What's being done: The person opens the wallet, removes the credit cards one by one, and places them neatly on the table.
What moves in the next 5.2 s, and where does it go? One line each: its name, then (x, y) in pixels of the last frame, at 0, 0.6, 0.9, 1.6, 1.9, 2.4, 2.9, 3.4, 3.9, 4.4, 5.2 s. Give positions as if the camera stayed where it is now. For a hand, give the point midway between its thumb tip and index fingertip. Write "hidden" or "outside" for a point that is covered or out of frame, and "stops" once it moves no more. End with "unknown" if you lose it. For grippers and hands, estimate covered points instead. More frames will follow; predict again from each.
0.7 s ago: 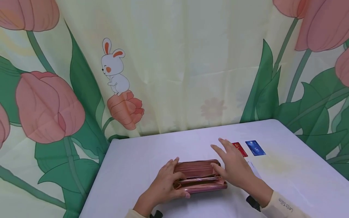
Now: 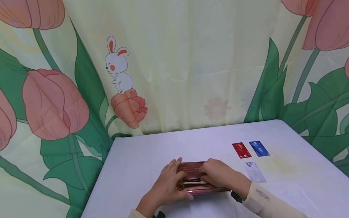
red VIP card: hidden hidden hidden (203, 164) (224, 152) (257, 150) (275, 162) (276, 168) stops
left hand: (192, 190) (193, 182) stops
right hand: (202, 180) (204, 177) (203, 176) (213, 165) (236, 155) (270, 154) (290, 165) (290, 173) (290, 177) (288, 179) (274, 159)

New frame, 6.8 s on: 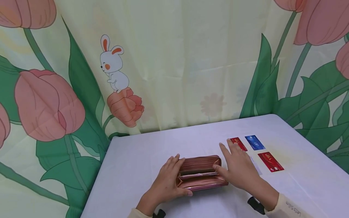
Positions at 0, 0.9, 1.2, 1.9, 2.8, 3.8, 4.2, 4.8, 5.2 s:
red VIP card: hidden hidden hidden hidden hidden (201, 167) (205, 163) (221, 159) (244, 161)
right hand: (219, 157) (204, 173) (205, 176) (205, 177) (206, 175) (207, 166) (212, 162) (231, 157) (254, 160)

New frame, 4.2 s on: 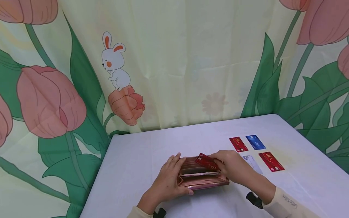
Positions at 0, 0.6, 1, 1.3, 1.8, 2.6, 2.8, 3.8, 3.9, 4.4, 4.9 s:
red VIP card: (207, 162) (224, 159) (247, 162) (262, 166) (274, 183) (272, 197) (273, 198) (270, 194) stops
right hand: (213, 161) (232, 157) (255, 160) (271, 164) (282, 180) (277, 196) (278, 196) (272, 180) (269, 177) (242, 165) (222, 158)

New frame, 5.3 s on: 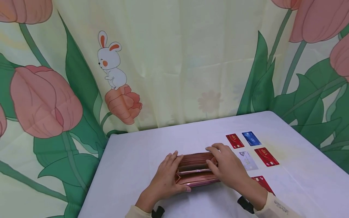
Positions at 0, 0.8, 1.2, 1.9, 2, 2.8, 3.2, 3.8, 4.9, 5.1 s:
blue card with magnetic stripe: hidden hidden hidden (192, 169) (192, 169) (200, 163) (206, 159) (224, 157) (274, 167) (278, 171)
right hand: (208, 156) (201, 169) (199, 174) (200, 171) (200, 170) (206, 164) (212, 159) (231, 157) (282, 166) (288, 170)

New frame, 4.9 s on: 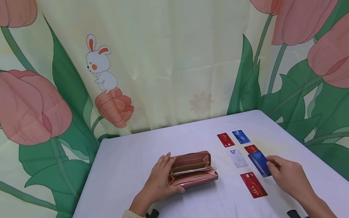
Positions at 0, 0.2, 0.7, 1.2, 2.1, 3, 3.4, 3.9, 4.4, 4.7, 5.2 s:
blue card with magnetic stripe: (261, 163) (265, 167) (273, 177) (274, 179) stops
right hand: (270, 162) (276, 166) (283, 176) (285, 180) (252, 151) (198, 166) (198, 168) (201, 168) stops

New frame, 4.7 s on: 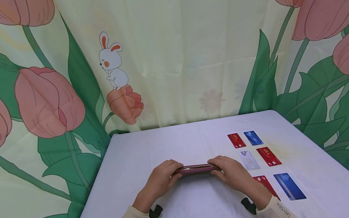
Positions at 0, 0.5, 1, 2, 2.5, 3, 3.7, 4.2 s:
pink zip wallet: (196, 170) (196, 173) stops
right hand: (211, 169) (211, 168) (210, 169) (209, 161) (207, 165) (207, 167) (207, 167) (212, 163)

